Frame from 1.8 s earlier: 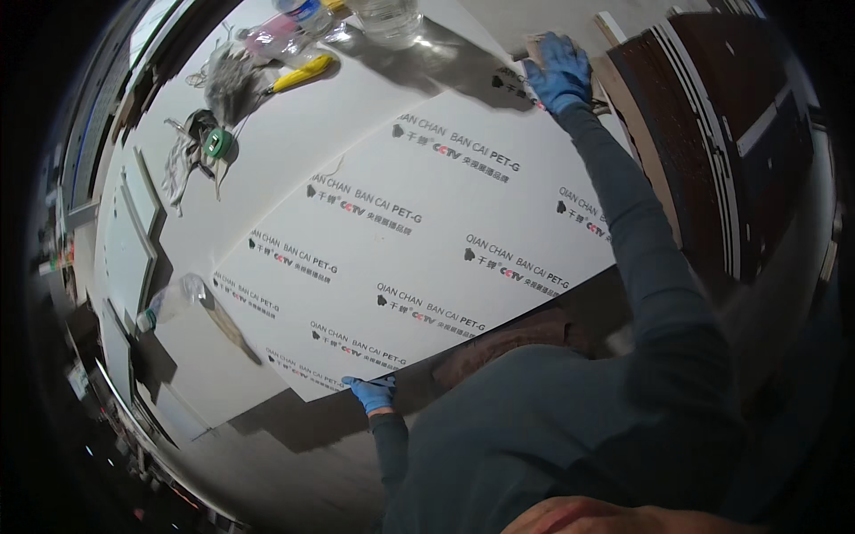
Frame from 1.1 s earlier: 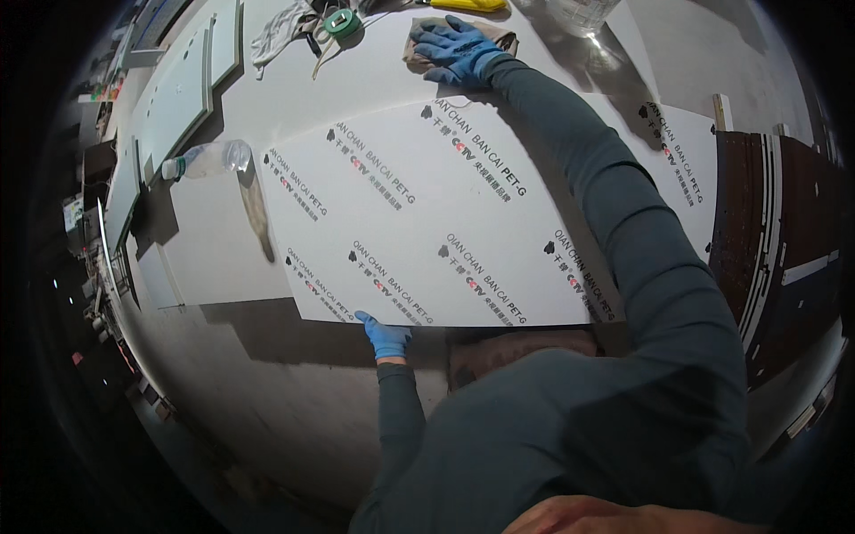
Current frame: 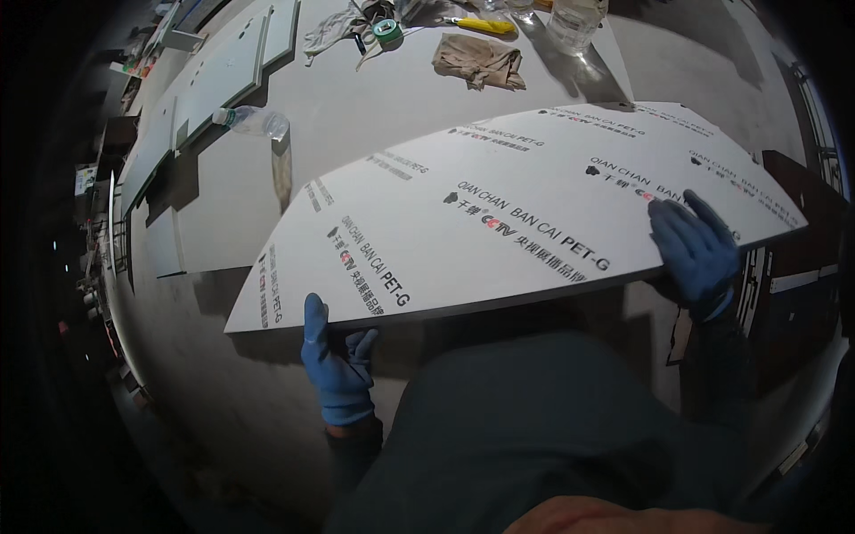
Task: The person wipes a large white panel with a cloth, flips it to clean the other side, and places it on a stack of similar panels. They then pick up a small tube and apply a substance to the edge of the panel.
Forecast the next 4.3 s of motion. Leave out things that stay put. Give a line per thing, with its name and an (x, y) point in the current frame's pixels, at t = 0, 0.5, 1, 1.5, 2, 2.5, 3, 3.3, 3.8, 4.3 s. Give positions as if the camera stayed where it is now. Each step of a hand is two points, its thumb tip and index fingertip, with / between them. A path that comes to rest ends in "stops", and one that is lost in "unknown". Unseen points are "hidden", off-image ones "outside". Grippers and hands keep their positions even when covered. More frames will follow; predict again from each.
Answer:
large white panel with printed film on one side: (514, 207) (455, 183) (399, 246) (385, 218) (452, 252) (578, 434) (652, 527) (666, 508) outside outside
left hand: (311, 304)/(336, 290) (262, 318)/(270, 299) (243, 281)/(244, 279) (235, 251)/(235, 248) (269, 227)/(266, 216) (339, 321)/(332, 282) (600, 404)/(599, 397) (689, 418)/(686, 425) (724, 481)/(721, 482) (722, 509)/(720, 508)
right hand: (660, 238)/(661, 218) (669, 91)/(688, 31) (593, 156)/(650, 80) (389, 168)/(456, 107) (495, 265)/(590, 266) (770, 488)/(768, 464) outside outside outside outside

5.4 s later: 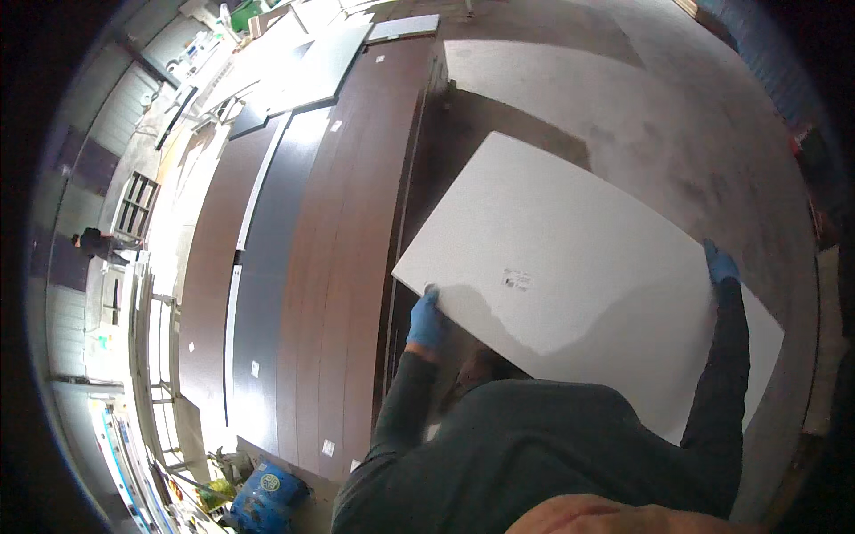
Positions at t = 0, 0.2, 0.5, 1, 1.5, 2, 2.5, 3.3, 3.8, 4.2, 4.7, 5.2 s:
large white panel with printed film on one side: (594, 274) (569, 199) (533, 118) (483, 56) (425, 58) (410, 65) (406, 73) (421, 102) (411, 79) (405, 76) stops
left hand: (433, 286)/(453, 286) (419, 238)/(437, 235) (398, 188)/(408, 186) (412, 150)/(421, 154) (424, 139)/(429, 140) (436, 132)/(438, 135) (436, 134)/(438, 135) (438, 144)/(442, 146) (433, 124)/(436, 131) stops
right hand: (706, 240)/(715, 251) (658, 138)/(671, 147) (588, 59)/(603, 70) (466, 10)/(479, 15) (386, 32)/(394, 32) (363, 53)/(371, 53) (360, 61)/(368, 60) (414, 28)/(416, 22) (455, 39)/(466, 47) (447, 37)/(458, 41) (448, 39)/(454, 44) (443, 33)/(446, 37)

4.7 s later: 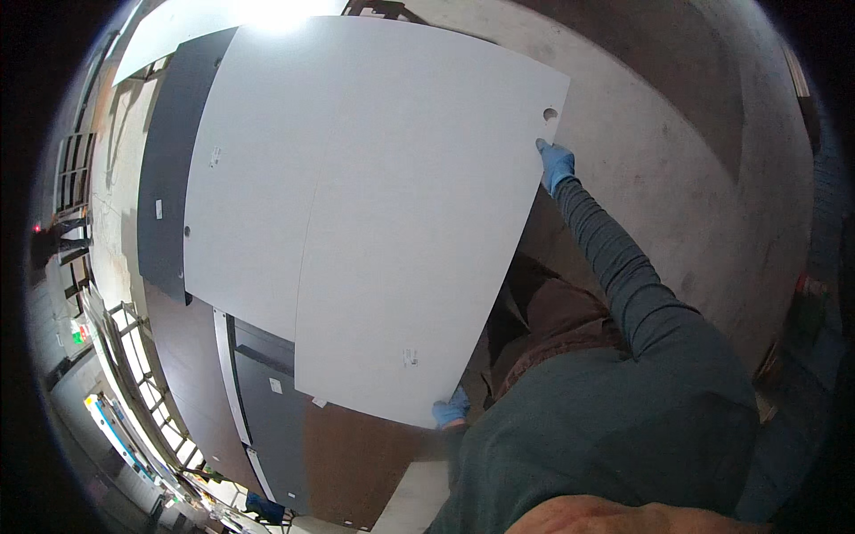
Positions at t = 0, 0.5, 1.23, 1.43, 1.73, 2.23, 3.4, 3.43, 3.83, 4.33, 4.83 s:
large white panel with printed film on one side: (421, 214) (421, 216) (429, 224) (415, 227) (406, 234) (406, 231) (418, 250) (418, 250) (426, 251) (422, 255) (419, 269)
left hand: (450, 388)/(447, 389) (455, 386)/(450, 390) (454, 373)/(443, 366) (431, 397)/(436, 375) (451, 362)/(449, 340) (455, 360)/(458, 341) (416, 433)/(425, 416) (418, 433)/(426, 417) (430, 432)/(437, 417) (417, 426)/(437, 421) (401, 446)/(425, 439)
right hand: (536, 140)/(540, 150) (536, 141)/(537, 154) (541, 140)/(541, 152) (543, 131)/(540, 140) (545, 118)/(533, 126) (521, 115)/(531, 123) (515, 43)/(522, 45) (514, 43)/(521, 44) (510, 39)/(529, 41) (490, 29)/(500, 31) (467, 32)/(494, 35)

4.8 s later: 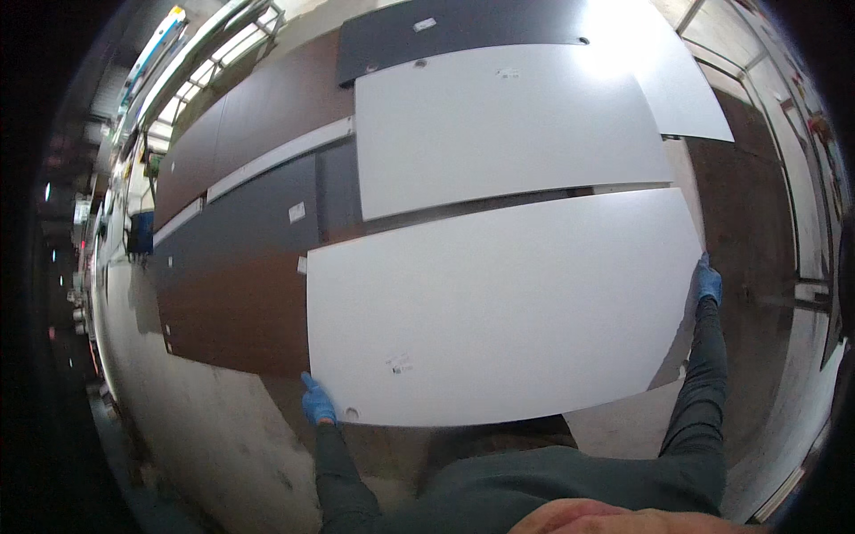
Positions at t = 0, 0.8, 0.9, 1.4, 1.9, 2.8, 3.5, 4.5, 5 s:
large white panel with printed film on one side: (514, 314) (445, 382) (408, 405) (274, 433) (227, 418) (257, 369) (340, 390) (553, 317) (548, 302)
left hand: (306, 372)/(322, 390) (295, 423)/(287, 422) (281, 439)/(288, 435) (263, 495)/(274, 486) (274, 519)/(288, 513) (197, 408)/(206, 413) (211, 360)/(220, 362) (303, 358)/(314, 367) (336, 362)/(339, 380)
right hand: (703, 252)/(705, 270) (735, 290)/(733, 291) (722, 294)/(720, 297) (524, 225)/(519, 217) (243, 234)/(261, 214) (423, 310)/(450, 327) (589, 403)/(585, 411) (714, 279)/(708, 297) (710, 277)/(713, 290)

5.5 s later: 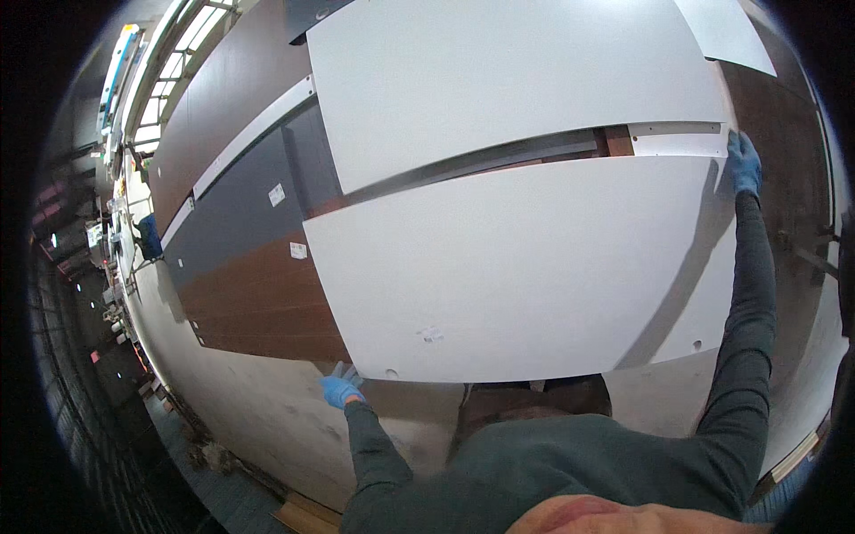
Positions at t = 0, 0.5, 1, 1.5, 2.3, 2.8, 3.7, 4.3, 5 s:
shorter white panel: (514, 64) (518, 63) (513, 68) (511, 72) (517, 70) (518, 79) (508, 280) (340, 277) (254, 284)
left hand: (321, 374)/(339, 362) (245, 289)/(247, 282) (320, 95)/(313, 114) (319, 90)/(315, 108) (320, 93)/(314, 113) (302, 98)/(300, 111) (302, 300)/(315, 303) (274, 363)/(285, 354) (268, 383)/(276, 374)
right hand: (730, 132)/(740, 131) (713, 91)/(714, 105) (718, 92)/(720, 102) (721, 91)/(728, 105) (743, 93)/(751, 111) (793, 163)/(797, 148) (719, 326)/(709, 339) (592, 170)/(603, 171) (247, 173)/(274, 162)

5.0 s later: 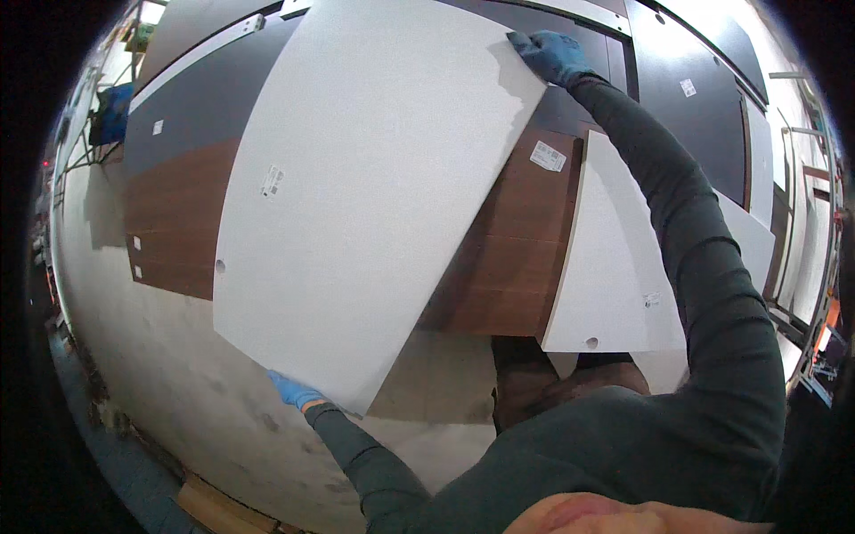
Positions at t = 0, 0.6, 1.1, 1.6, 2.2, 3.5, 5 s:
large white panel with printed film on one side: (675, 254) (675, 254) (718, 266) (717, 274) (707, 248) (720, 199) (722, 212)
shorter white panel: (354, 194) (361, 186) (459, 194) stops
left hand: (271, 367)/(279, 353) (282, 359)/(290, 368) (498, 339)/(512, 324) (535, 316)/(542, 309) (545, 296)/(528, 304) (598, 221)/(550, 256) (575, 203)/(522, 239)
right hand: (508, 36)/(527, 53) (502, 61)/(508, 60) (709, 141)/(718, 121) (718, 325)/(718, 340) (721, 304)/(725, 325) (734, 255)/(745, 274) (733, 250)/(746, 265)

